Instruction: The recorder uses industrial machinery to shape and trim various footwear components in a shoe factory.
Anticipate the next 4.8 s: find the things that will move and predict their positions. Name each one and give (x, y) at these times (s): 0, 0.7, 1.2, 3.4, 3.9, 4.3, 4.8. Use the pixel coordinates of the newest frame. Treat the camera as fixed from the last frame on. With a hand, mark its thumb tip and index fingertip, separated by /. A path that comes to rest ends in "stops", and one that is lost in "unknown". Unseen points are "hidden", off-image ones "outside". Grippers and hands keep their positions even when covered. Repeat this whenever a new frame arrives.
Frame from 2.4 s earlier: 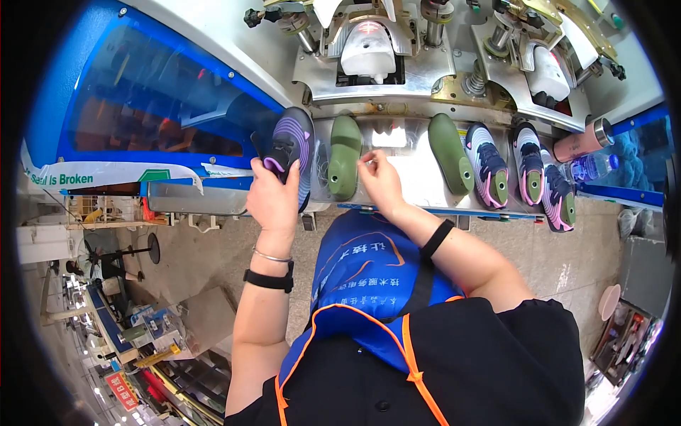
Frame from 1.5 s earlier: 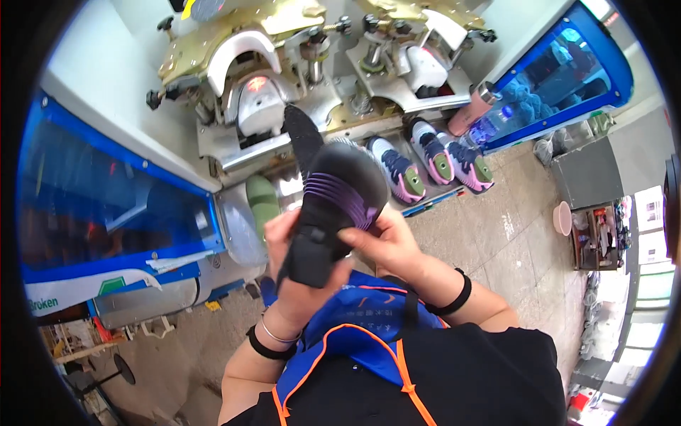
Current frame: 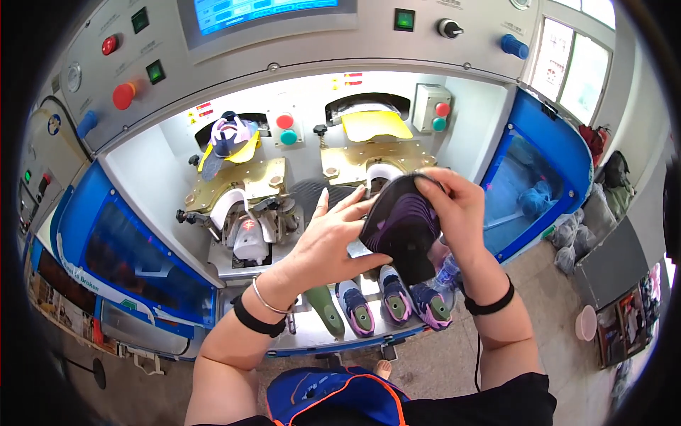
navy, white and pink shoe upper: (404, 222) (371, 117) (388, 115) (334, 125) stops
navy, white and pink shoe upper: (230, 136) (230, 136) (230, 136) (212, 161) (245, 267) (245, 247) (249, 240)
left hand: (382, 257)/(379, 222) (353, 119)/(358, 118) (382, 146)/(361, 126) (245, 326)/(243, 312) (236, 305)/(244, 291) (241, 264)/(248, 264) (240, 259)/(249, 261)
right hand: (418, 181)/(417, 174) (386, 124)/(397, 101) (395, 126)/(401, 105) (213, 172)/(222, 166) (242, 319)/(240, 309) (232, 273)/(228, 245) (230, 260)/(232, 247)

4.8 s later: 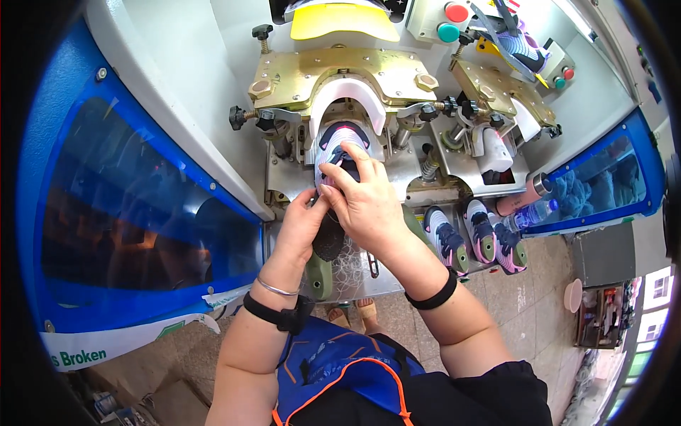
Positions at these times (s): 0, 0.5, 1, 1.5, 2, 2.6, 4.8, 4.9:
navy, white and pink shoe upper: (342, 158) (343, 155) (342, 157) (346, 158) (349, 176) stops
green shoe last: (319, 276) (319, 276) (319, 276) (319, 276) (320, 255) (288, 272) (346, 287) (346, 287)
green shoe last: (417, 229) (417, 229) (417, 229) (417, 229) (403, 233) (306, 255) (312, 250) (312, 250)
navy, white and pink shoe on a green last: (446, 241) (446, 241) (446, 241) (446, 241) (446, 241) (446, 241) (304, 307) (306, 307)
left hand: (328, 186)/(333, 188) (327, 185)/(333, 191) (324, 188)/(334, 204) (329, 197)/(334, 211) (323, 275)/(297, 259) (285, 290)/(265, 276) (293, 311)/(291, 295) (295, 311)/(293, 295)
right hand: (327, 191)/(329, 169) (328, 188)/(329, 168) (329, 187)/(330, 170) (340, 196)/(339, 178) (411, 255)/(425, 242) (316, 283)/(324, 263) (445, 227)/(444, 224) (438, 229)/(437, 226)

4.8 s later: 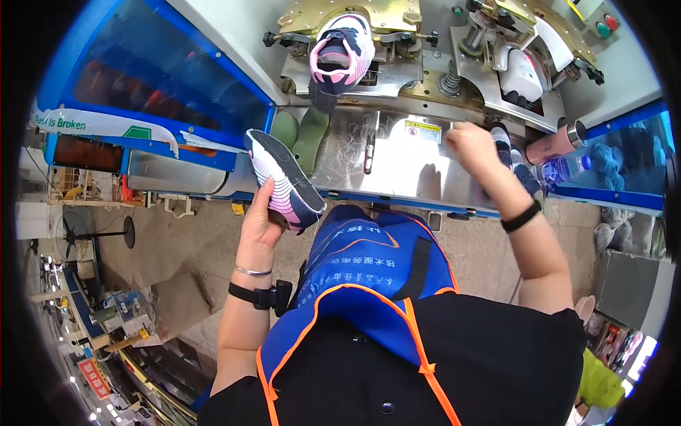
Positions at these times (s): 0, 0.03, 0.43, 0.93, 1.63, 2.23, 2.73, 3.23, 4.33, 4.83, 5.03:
navy, white and pink shoe on a green last: (284, 181) (286, 181) (299, 180) (301, 165) (330, 147) (325, 152) (330, 154) (299, 156) (334, 163) (318, 161) (307, 159)
black thread snips: (369, 153) (369, 153) (369, 148) (436, 173) (398, 153) (366, 165) (369, 162) (446, 142) (370, 187) (375, 196) (370, 205)
left hand: (269, 179)/(277, 170) (271, 179)/(280, 170) (287, 180)/(292, 168) (285, 162)/(296, 154) (324, 149)/(318, 136) (321, 151)/(313, 143) (326, 153)/(317, 143) (271, 144)/(294, 137) (326, 154)/(327, 154) (283, 148)/(315, 136) (268, 148)/(304, 133)
right hand: (453, 139)/(454, 137) (447, 142)/(447, 139) (360, 173)/(358, 163) (442, 178)/(430, 178) (382, 162)/(381, 155) (379, 167)/(382, 165) (368, 162)/(373, 165) (450, 155)/(447, 138) (366, 205)/(361, 173) (376, 206)/(383, 184) (373, 219)/(380, 197)

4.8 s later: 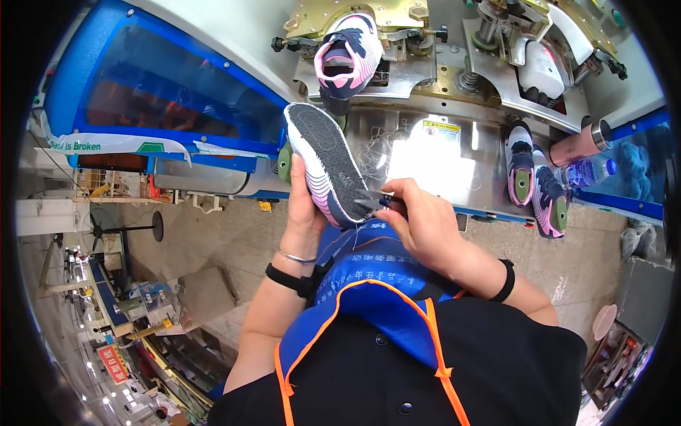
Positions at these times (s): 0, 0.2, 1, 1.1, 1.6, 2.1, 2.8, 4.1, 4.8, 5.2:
navy, white and pink shoe on a green last: (328, 165) (316, 163) (339, 178) (340, 180) (343, 179) (341, 180) (339, 168) (355, 169) (362, 171) (359, 181)
black thread snips: (381, 202) (376, 212) (373, 221) (373, 219) (382, 211) (390, 198) (395, 196) (401, 199) (397, 202) (385, 210)
left hand: (292, 154)/(326, 139) (278, 153)/(314, 137) (307, 159)/(344, 151) (309, 161)/(345, 154) (310, 157)/(346, 151) (310, 155)/(343, 149) (309, 146)/(336, 138) (328, 154)/(347, 153) (345, 159)/(355, 167) (342, 164)/(353, 172)
right hand: (382, 213)/(390, 190) (379, 227)/(386, 204) (371, 231)/(378, 216) (372, 227)/(380, 211) (380, 221)/(381, 208) (373, 222)/(375, 196) (391, 198)/(396, 196) (386, 207)/(387, 193) (388, 222)/(381, 187) (388, 219)/(391, 200)

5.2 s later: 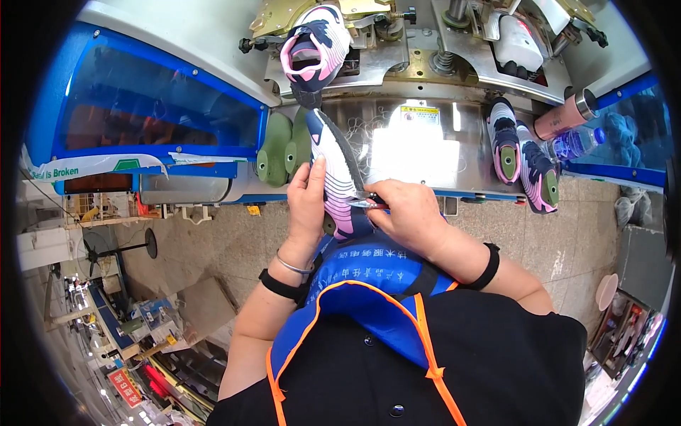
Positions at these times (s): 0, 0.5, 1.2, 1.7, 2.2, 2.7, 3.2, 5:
navy, white and pink shoe on a green last: (338, 174) (334, 182) (349, 183) (345, 184) stops
black thread snips: (367, 201) (375, 195) (374, 204) (374, 201) (374, 188) (408, 157) (385, 160) (368, 221)
left hand: (318, 158)/(332, 166) (303, 171)/(330, 162) (325, 168)/(342, 167) (319, 164)/(341, 162) (323, 163)/(344, 164) (321, 166)/(343, 165) (324, 167)/(344, 167) (330, 164)/(348, 166)
right hand: (372, 209)/(373, 190) (363, 215)/(372, 210) (371, 207)/(363, 198) (371, 203)/(364, 196) (358, 200)/(357, 190) (389, 165)/(392, 180) (376, 168)/(373, 181) (376, 208)/(358, 198)

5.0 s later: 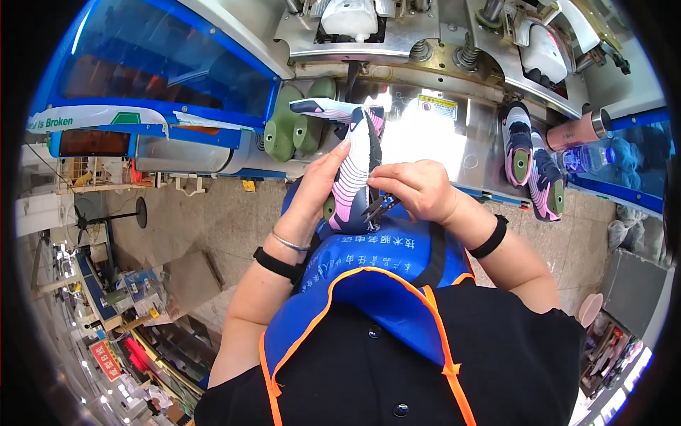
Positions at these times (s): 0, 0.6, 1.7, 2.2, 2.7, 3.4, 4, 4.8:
navy, white and pink shoe on a green last: (358, 170) (348, 147) (333, 138) (327, 140) (320, 143) (334, 150) (343, 151) (321, 151)
black thread snips: (380, 206) (398, 164) (390, 147) (393, 149) (413, 144) (394, 137) (381, 162) (436, 120)
left hand: (344, 142)/(361, 147) (337, 137)/(334, 145) (333, 137)/(315, 140) (328, 138)/(311, 142) (313, 137)/(304, 141) (311, 138)/(322, 129) (325, 139)/(332, 137) (309, 137)/(313, 142)
right hand: (389, 193)/(372, 180) (383, 171)/(379, 168) (370, 155)/(372, 157) (385, 138)/(375, 151) (403, 134)/(396, 142) (374, 151)/(378, 148) (364, 171)/(364, 162) (423, 125)/(394, 133)

